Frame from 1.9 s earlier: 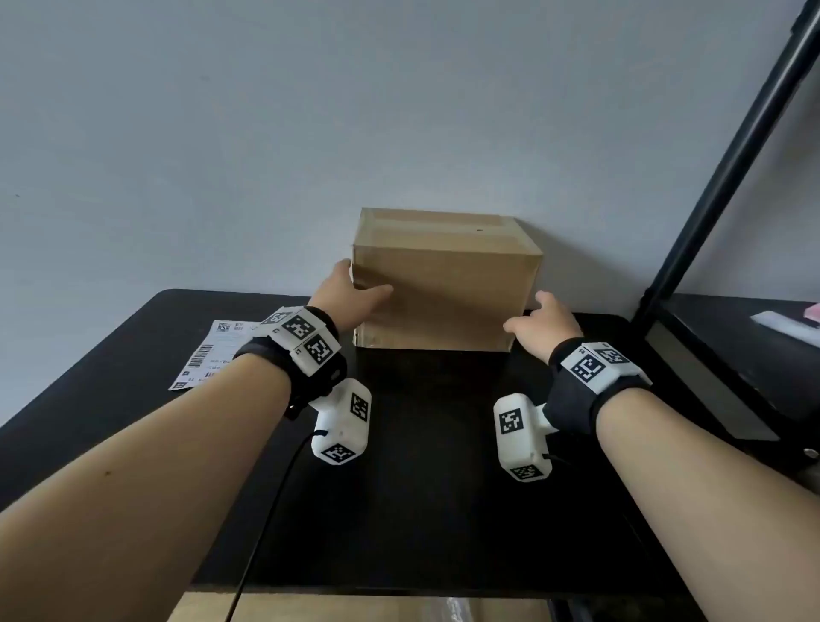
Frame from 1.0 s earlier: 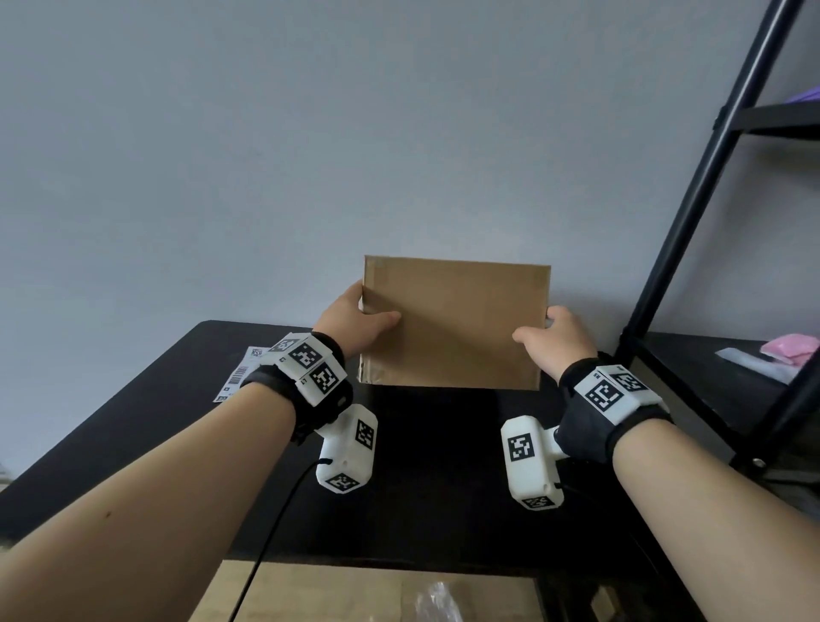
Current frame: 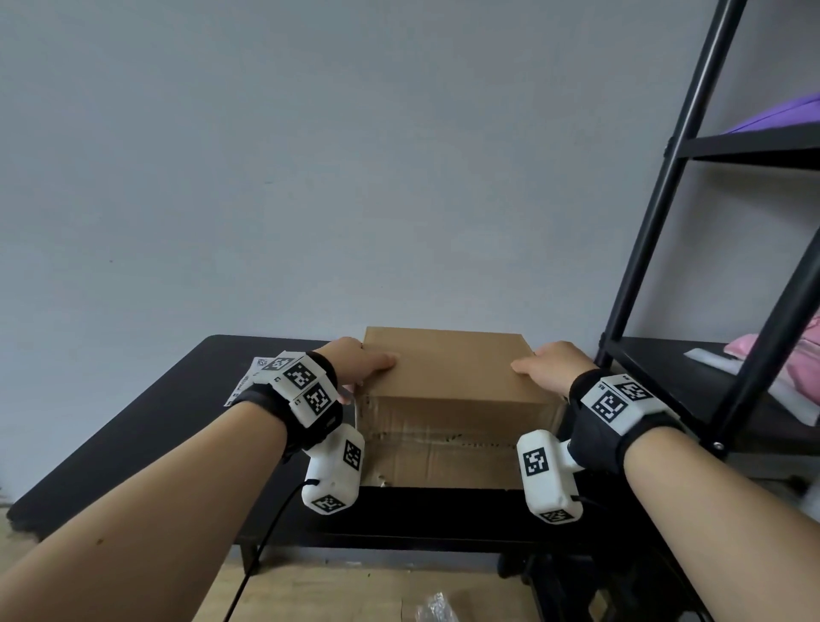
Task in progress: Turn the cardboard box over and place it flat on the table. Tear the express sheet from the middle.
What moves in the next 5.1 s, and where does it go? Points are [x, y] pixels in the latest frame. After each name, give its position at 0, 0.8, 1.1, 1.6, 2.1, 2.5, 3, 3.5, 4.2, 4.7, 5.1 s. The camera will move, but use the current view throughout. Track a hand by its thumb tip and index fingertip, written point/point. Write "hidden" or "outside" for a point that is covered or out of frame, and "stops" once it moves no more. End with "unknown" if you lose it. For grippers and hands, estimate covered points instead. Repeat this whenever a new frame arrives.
printed express label: [251, 377] [251, 377] [251, 377] [250, 377] [240, 370] [232, 375] [262, 351] [277, 366] [298, 354] [305, 351] [286, 321]
left hand: [398, 355]/[374, 368] [266, 326]/[256, 322] [235, 359]/[231, 359] [237, 382]/[240, 385] [216, 356]/[221, 343] [249, 333]/[243, 346] [272, 297]/[274, 306] [288, 291]/[280, 302] [277, 300]/[269, 310] [284, 306]/[278, 316] [290, 305]/[290, 312]
right hand: [514, 367]/[530, 379] [335, 304]/[316, 307] [276, 360]/[275, 360] [265, 391]/[268, 397] [263, 356]/[255, 354] [255, 326]/[250, 318] [306, 323]/[304, 317] [319, 330]/[311, 323] [296, 319]/[297, 319] [285, 315]/[291, 328] [293, 311]/[298, 319]

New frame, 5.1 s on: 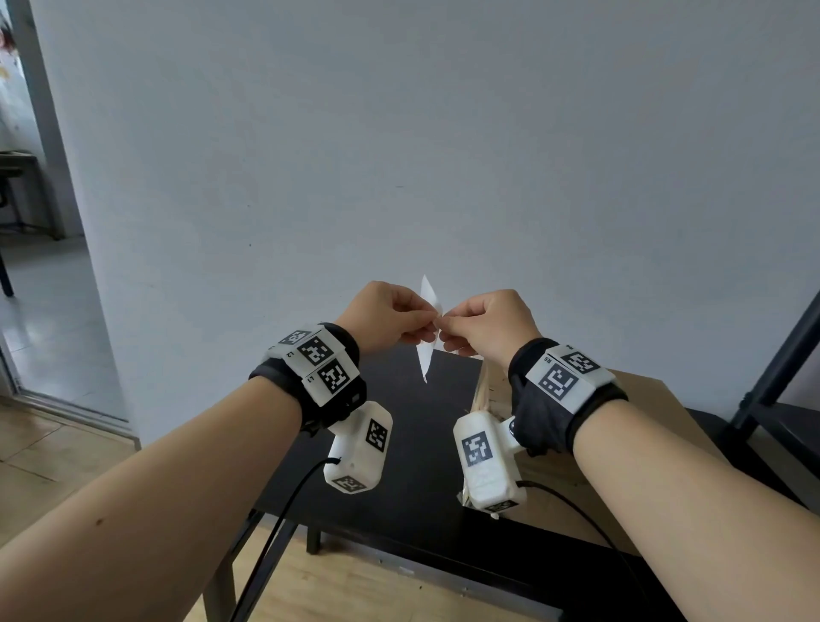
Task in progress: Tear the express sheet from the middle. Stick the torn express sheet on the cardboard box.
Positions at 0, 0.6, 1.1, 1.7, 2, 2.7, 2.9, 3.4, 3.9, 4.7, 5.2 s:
printed express label: [428, 330] [426, 331] [429, 358] [436, 367] [432, 369] [441, 370] [438, 368] [426, 363] [466, 323] [536, 301] [528, 310]
white backing paper: hidden hidden hidden hidden hidden hidden hidden hidden [424, 330] [398, 364] [410, 381]
left hand: [434, 314]/[435, 322] [434, 312]/[439, 318] [433, 315]/[438, 323] [436, 317]/[439, 326] [434, 318]/[434, 327] [434, 316]/[430, 328] [428, 315]/[432, 327] [417, 317]/[424, 326] [389, 330]/[394, 341] [356, 353]/[361, 368] [447, 299]/[441, 319]
right hand: [435, 320]/[442, 330] [438, 319]/[443, 328] [442, 322]/[443, 329] [440, 327]/[442, 333] [446, 322]/[444, 336] [439, 324]/[438, 332] [441, 323]/[438, 330] [450, 321]/[445, 327] [498, 307]/[499, 310] [556, 275]/[554, 273] [548, 275]/[548, 276]

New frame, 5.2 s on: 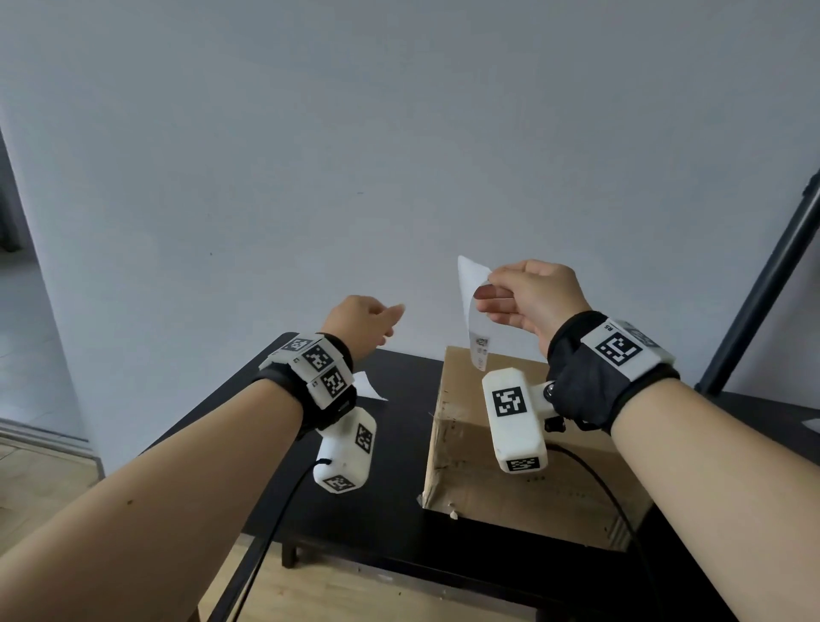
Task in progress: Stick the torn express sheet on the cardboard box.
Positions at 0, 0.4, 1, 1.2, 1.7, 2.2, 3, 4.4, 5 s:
printed express label: [475, 312] [511, 320] [650, 370] [665, 377] [641, 350] [626, 381] [588, 418] [571, 424] [568, 427]
left hand: [401, 303]/[397, 323] [465, 275]/[469, 266] [556, 289]/[534, 311] [553, 305]/[540, 318] [524, 295]/[532, 317] [520, 353]/[512, 364] [510, 403]/[485, 404] [533, 421]/[484, 405] [498, 410]/[471, 394]
right hand: [493, 277]/[493, 278] [502, 301]/[498, 303] [536, 331]/[530, 327] [545, 337]/[540, 332] [588, 369]/[590, 363] [589, 388]/[588, 370] [558, 420]/[569, 393] [531, 425]/[561, 377] [576, 428]/[588, 381]

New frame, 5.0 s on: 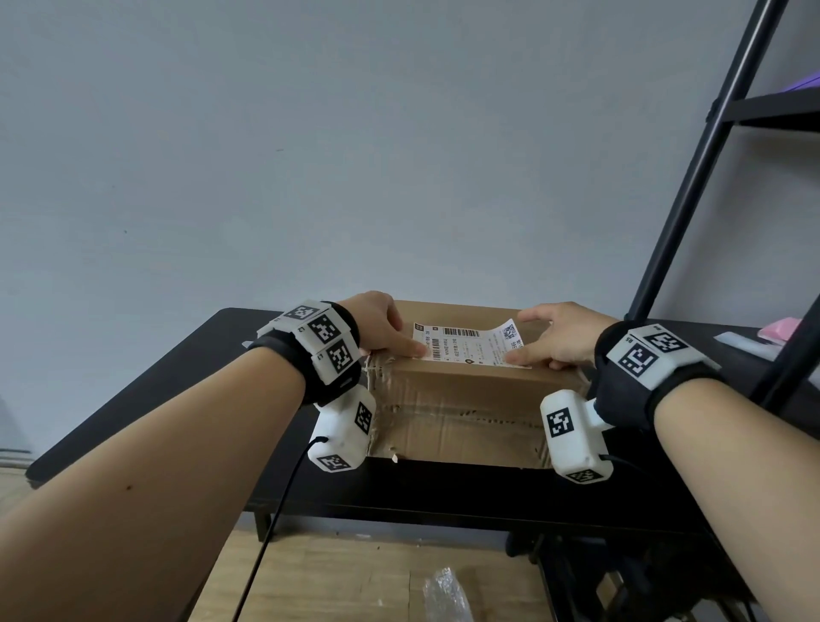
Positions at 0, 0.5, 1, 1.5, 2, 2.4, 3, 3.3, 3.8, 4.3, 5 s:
brown cardboard box: [464, 385] [464, 385] [464, 385] [464, 385] [464, 385] [464, 385] [464, 385] [464, 385] [464, 385] [464, 385] [459, 363]
printed express label: [468, 345] [469, 338] [469, 337] [470, 335] [469, 338] [471, 343] [471, 343] [471, 343] [471, 343] [471, 343] [471, 314]
left hand: [426, 350]/[400, 339] [438, 355]/[411, 304] [432, 334]/[398, 299] [423, 317]/[413, 302] [420, 328]/[417, 309] [419, 326]/[415, 309] [446, 348]/[420, 312] [418, 325]/[420, 313] [412, 322]/[419, 313] [436, 333]/[428, 328] [395, 327]/[373, 327]
right hand: [501, 359]/[515, 316] [487, 356]/[505, 317] [497, 341]/[510, 320] [503, 330]/[503, 315] [494, 331]/[491, 316] [483, 334]/[463, 325] [513, 355]/[524, 330] [513, 339]/[514, 329] [459, 336]/[434, 330] [536, 338]/[522, 336] [511, 334]/[535, 311]

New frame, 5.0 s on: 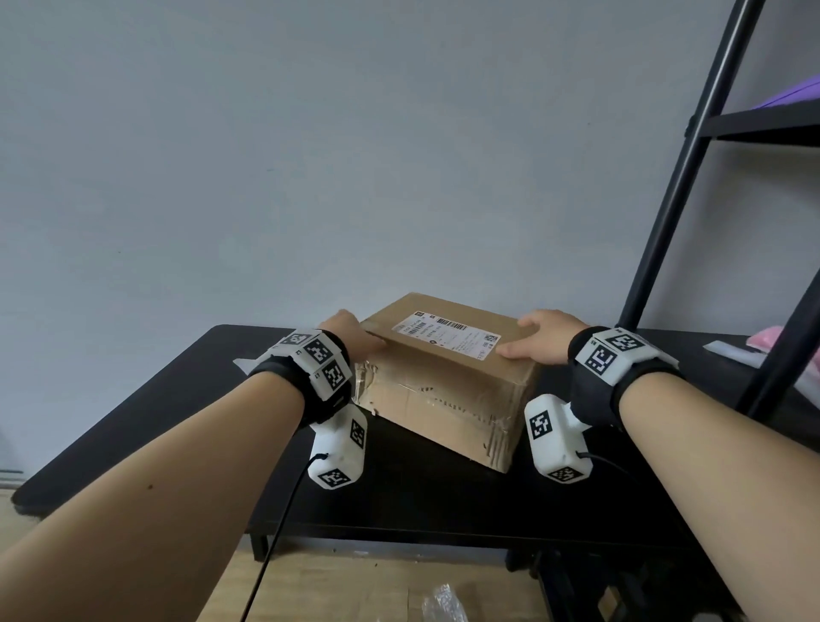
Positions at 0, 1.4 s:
brown cardboard box: [446, 378] [469, 340]
printed express label: [446, 335] [455, 282]
left hand: [381, 344]/[359, 345] [432, 305]/[424, 316]
right hand: [496, 349]/[521, 325] [506, 324]/[509, 336]

